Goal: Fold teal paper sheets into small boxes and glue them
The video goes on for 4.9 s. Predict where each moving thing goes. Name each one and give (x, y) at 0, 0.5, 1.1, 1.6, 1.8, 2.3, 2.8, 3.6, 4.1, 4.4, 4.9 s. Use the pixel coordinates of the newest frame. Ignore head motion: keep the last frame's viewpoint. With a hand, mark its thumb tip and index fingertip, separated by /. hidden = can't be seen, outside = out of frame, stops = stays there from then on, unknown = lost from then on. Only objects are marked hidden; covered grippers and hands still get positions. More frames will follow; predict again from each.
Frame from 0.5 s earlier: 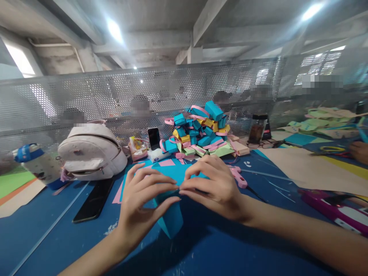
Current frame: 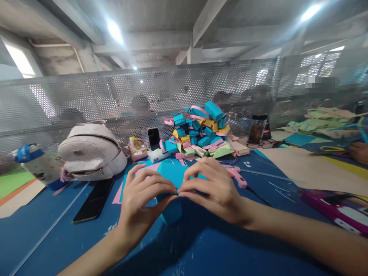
folded teal paper sheet: (171, 199) (168, 204) (172, 195) (173, 193) (173, 192) (175, 193) (180, 198) (160, 170) (170, 179) (174, 181) (179, 200)
left hand: (175, 192)/(176, 193) (177, 193)/(176, 197) (160, 171)/(165, 173) (161, 171)/(157, 178) (142, 161)/(143, 166) (121, 216)/(126, 214) (143, 201)/(146, 177) (146, 171)/(150, 162) (158, 185)/(156, 169) (165, 204)/(158, 179) (163, 206)/(169, 191)
right hand: (181, 192)/(181, 191) (182, 191)/(183, 192) (184, 184)/(184, 186) (184, 185)/(185, 186) (185, 185)/(185, 185) (185, 183)/(187, 185) (197, 158)/(196, 161) (185, 165)/(182, 164) (171, 221)/(165, 200) (174, 198)/(166, 194) (177, 197)/(169, 195)

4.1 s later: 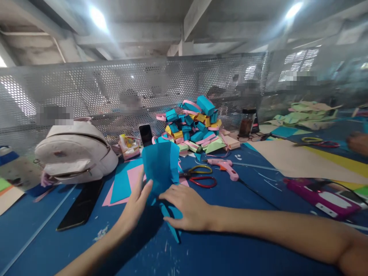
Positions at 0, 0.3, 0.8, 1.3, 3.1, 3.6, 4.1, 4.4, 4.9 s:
folded teal paper sheet: (162, 178) (166, 179) (171, 200) (174, 206) hidden (140, 180) (137, 178) (139, 178) (135, 175)
pink hot glue gun: (226, 166) (226, 166) (226, 166) (226, 166) (226, 166) (225, 167) (225, 158) (225, 152) (207, 164)
left hand: (150, 185)/(147, 168) (157, 204)/(149, 178) (155, 206)/(160, 190) (154, 203)/(161, 197) unknown
right hand: (164, 221)/(158, 200) (166, 198)/(158, 193) (168, 198)/(161, 195) (168, 202)/(176, 191) (178, 208)/(165, 203) (232, 176)/(242, 179) unknown

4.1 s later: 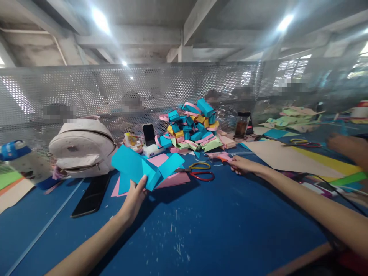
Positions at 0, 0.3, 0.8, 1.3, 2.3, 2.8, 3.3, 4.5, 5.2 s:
pink hot glue gun: (222, 154) (222, 149) (207, 157) (192, 174) (193, 179) (192, 180) (192, 179) (197, 176) (199, 174)
left hand: (147, 174)/(143, 168) (147, 174)/(142, 169) (146, 172)/(137, 171) (146, 173)/(140, 174) (154, 177)/(146, 177) (154, 177)/(147, 179) (152, 176)/(145, 181) (152, 176)/(146, 175) (151, 175)/(144, 176)

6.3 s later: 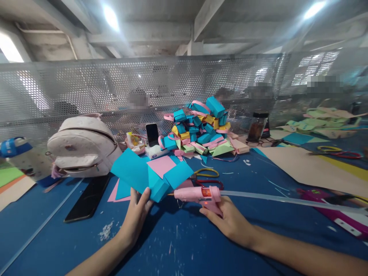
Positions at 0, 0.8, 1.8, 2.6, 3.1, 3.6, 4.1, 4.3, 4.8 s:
pink hot glue gun: (202, 195) (206, 192) (207, 193) (207, 193) (208, 194) (209, 194) (208, 194) (206, 195) (219, 157)
right hand: (200, 207)/(200, 211) (205, 202)/(203, 205) (206, 203)/(200, 198) (207, 204)/(199, 197) (206, 203)/(198, 197) (206, 204)/(200, 200) (206, 204)/(200, 198) (204, 207)/(200, 203) (220, 162)/(222, 172)

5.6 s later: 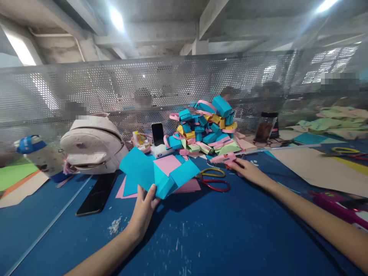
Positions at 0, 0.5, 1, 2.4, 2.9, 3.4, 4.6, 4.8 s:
folded teal paper sheet: (158, 175) (157, 175) (157, 175) (164, 176) (167, 175) (170, 173) (178, 205) (180, 205)
pink hot glue gun: (226, 159) (229, 161) (229, 160) (233, 160) stops
right hand: (228, 163)/(227, 166) (230, 165)/(231, 169) (231, 165)/(233, 170) (189, 185)/(188, 185) (189, 189)/(188, 187) (190, 187)/(187, 187) (191, 202)/(190, 200) (191, 202)/(188, 200)

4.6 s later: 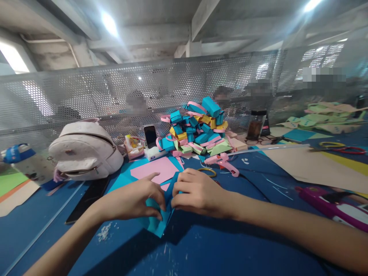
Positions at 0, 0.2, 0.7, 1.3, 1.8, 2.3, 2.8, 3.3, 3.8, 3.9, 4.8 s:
folded teal paper sheet: (160, 210) (161, 210) (162, 208) (160, 199) (163, 194) (169, 183) (170, 180) (172, 180) (173, 181) stops
left hand: (166, 218)/(167, 220) (167, 220)/(168, 221) (164, 211)/(172, 210) (151, 208)/(171, 183) (152, 198)/(169, 188) (167, 196)/(169, 168) (168, 182)/(169, 179) (167, 181)/(167, 181) stops
right hand: (173, 206)/(173, 204) (172, 206)/(171, 204) (174, 206)/(173, 206) (176, 195)/(176, 197) (177, 191)/(176, 193) (179, 176)/(176, 177) (181, 176)/(178, 177) stops

